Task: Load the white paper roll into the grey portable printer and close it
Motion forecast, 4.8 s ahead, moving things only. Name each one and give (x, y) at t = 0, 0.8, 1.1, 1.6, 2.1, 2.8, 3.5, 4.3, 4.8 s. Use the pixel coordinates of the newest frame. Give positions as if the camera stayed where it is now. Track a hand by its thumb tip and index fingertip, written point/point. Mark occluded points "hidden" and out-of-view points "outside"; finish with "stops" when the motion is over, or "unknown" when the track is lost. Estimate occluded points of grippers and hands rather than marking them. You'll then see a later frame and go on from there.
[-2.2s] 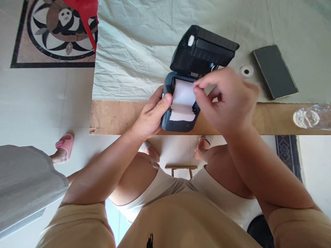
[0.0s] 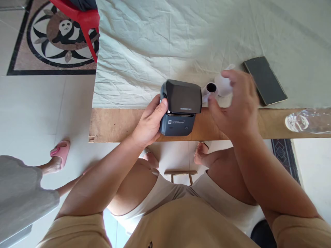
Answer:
white paper roll with narrow core: (226, 83) (226, 83) (235, 84) (235, 92) (234, 94) (186, 99) (181, 110) (183, 123) (182, 126)
left hand: (167, 95)/(176, 98) (166, 94)/(177, 99) (168, 94)/(178, 99) (166, 90)/(180, 96) (169, 93)/(179, 97) (167, 95)/(176, 99) (181, 121)/(163, 83) (181, 121)/(166, 85) (177, 107)/(176, 105)
right hand: (211, 99)/(217, 78) (250, 85)/(257, 62) (224, 92)/(229, 79) (225, 99)/(230, 79) (224, 98)/(227, 85) (187, 105)/(181, 92) (205, 106)/(205, 91) (213, 103)/(208, 103) (184, 116)/(209, 125)

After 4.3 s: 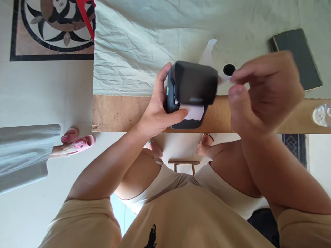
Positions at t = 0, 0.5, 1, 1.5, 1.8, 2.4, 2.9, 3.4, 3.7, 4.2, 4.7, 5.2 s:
grey portable printer: (190, 94) (191, 95) (190, 94) (196, 88) (193, 92) (192, 94) (191, 91) stops
thin white paper roll with wide black core: (227, 73) (227, 73) (227, 73) (227, 73) (227, 73) (227, 73) (227, 73) (227, 73) (222, 74) (227, 83) (229, 84) (230, 84)
white paper roll with narrow core: (193, 112) (191, 115) (192, 112) (197, 94) (197, 92) (197, 94) (290, 61) (272, 68) stops
left hand: (191, 109)/(174, 65) (188, 92)/(185, 90) (167, 75)/(184, 86) (180, 80)/(190, 87) (181, 79)/(191, 87) (183, 82)/(190, 92) (180, 77)/(190, 86) (174, 76)/(190, 84) (174, 78)/(190, 82) (179, 77)/(189, 84) stops
right hand: (235, 85)/(227, 86) (194, 103)/(222, 115) (197, 107)/(218, 116) (250, 76)/(236, 108) (220, 75)/(218, 73) (196, 103)/(200, 93) (258, 64)/(271, 67) (247, 79)/(267, 55) (214, 86)/(214, 71) (218, 94)/(217, 76) (218, 95)/(220, 75) (218, 93)/(229, 64)

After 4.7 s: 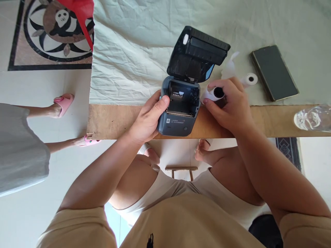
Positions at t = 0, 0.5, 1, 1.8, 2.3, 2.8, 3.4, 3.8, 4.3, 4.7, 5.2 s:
thin white paper roll with wide black core: (215, 94) (216, 95) (186, 94) (180, 107) (183, 121) (179, 124) (180, 121) (179, 122) (183, 103) (185, 105) (227, 88)
left hand: (167, 91)/(179, 96) (166, 91)/(178, 94) (166, 92)/(177, 97) (179, 115)/(170, 82) (181, 120)/(170, 82) (177, 104)/(176, 95) (154, 84)/(176, 93) (153, 84)/(173, 98) (171, 95)/(181, 96) (173, 97)/(180, 97) (172, 92)/(181, 97)
right hand: (207, 103)/(207, 86) (207, 102)/(214, 77) (190, 101)/(184, 86) (201, 110)/(201, 99) (212, 98)/(212, 83) (189, 117)/(191, 82) (192, 113)/(193, 78) (188, 120)/(198, 86) (198, 90)/(198, 93) (189, 111)/(191, 101) (209, 95)/(217, 94)

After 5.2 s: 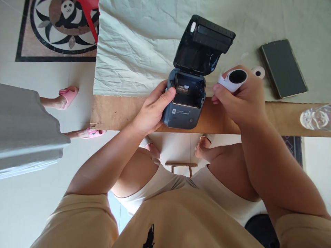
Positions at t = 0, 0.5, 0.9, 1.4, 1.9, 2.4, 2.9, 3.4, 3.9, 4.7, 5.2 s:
thin white paper roll with wide black core: (233, 80) (217, 82) stops
white paper roll with narrow core: (258, 73) (258, 73) (250, 75) (242, 82) (240, 84) (251, 78) (189, 88) (183, 99) (187, 116) stops
left hand: (175, 82)/(185, 89) (174, 83)/(184, 85) (175, 82)/(185, 86) (176, 81)/(184, 87) (175, 82)/(186, 84) (175, 83)/(184, 87) (173, 87)/(182, 86) (182, 107)/(176, 74) (180, 113)/(174, 74) (180, 92)/(181, 91) (180, 91)/(184, 91)
right hand: (213, 88)/(221, 88) (236, 88)/(245, 63) (237, 86)/(248, 68) (235, 91)/(239, 69) (231, 93)/(235, 73) (229, 97)/(243, 65) (198, 94)/(193, 95) (183, 117)/(188, 118) (231, 86)/(227, 100) (190, 103)/(214, 117) (191, 101)/(208, 118)

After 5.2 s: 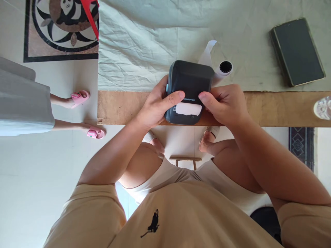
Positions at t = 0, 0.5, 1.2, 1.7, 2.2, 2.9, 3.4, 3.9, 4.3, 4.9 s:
grey portable printer: (189, 92) (186, 86) (189, 86) (185, 87) (189, 85) (189, 84) (189, 84) stops
thin white paper roll with wide black core: (222, 71) (222, 71) (222, 71) (222, 71) (222, 71) (221, 72) (233, 75) (230, 73) (227, 75) (217, 75)
white paper roll with narrow core: (188, 109) (185, 104) (190, 89) (194, 92) (221, 78) (266, 55) stops
left hand: (183, 82)/(187, 82) (155, 66)/(182, 80) (173, 75)/(187, 79) (173, 76)/(186, 84) (172, 71)/(186, 83) (171, 69)/(187, 78) (172, 71)/(187, 82) (168, 71)/(186, 82) (172, 70)/(187, 82) (180, 79)/(184, 82)
right hand: (195, 93)/(212, 110) (189, 103)/(209, 111) (226, 61)/(210, 74) (200, 96)/(196, 78) unknown

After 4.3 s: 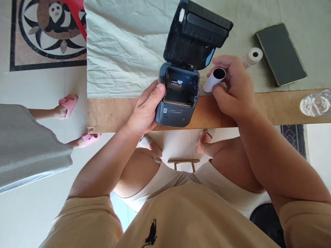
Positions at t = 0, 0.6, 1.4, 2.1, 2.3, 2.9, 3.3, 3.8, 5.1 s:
grey portable printer: (178, 90) (176, 91) (176, 92) (179, 95) (192, 96) (196, 91) (193, 93) (194, 90) (187, 92)
thin white paper roll with wide black core: (215, 79) (201, 83) (176, 95) (178, 113) (191, 118) (194, 111) (192, 111) (191, 109) (277, 43)
left hand: (160, 76)/(177, 88) (169, 86)/(174, 87) (170, 102)/(168, 72) (175, 97)/(173, 75) (190, 99)/(186, 83) (198, 84)/(192, 76) (171, 70)/(189, 83) (172, 68)/(184, 85) (173, 80)/(184, 88)
right hand: (210, 88)/(207, 65) (202, 93)/(204, 66) (179, 114)/(179, 112) (195, 103)/(196, 71) (199, 109)/(202, 69) (204, 104)/(208, 60) (202, 104)/(207, 63) (196, 112)/(204, 60) (269, 48)/(251, 51)

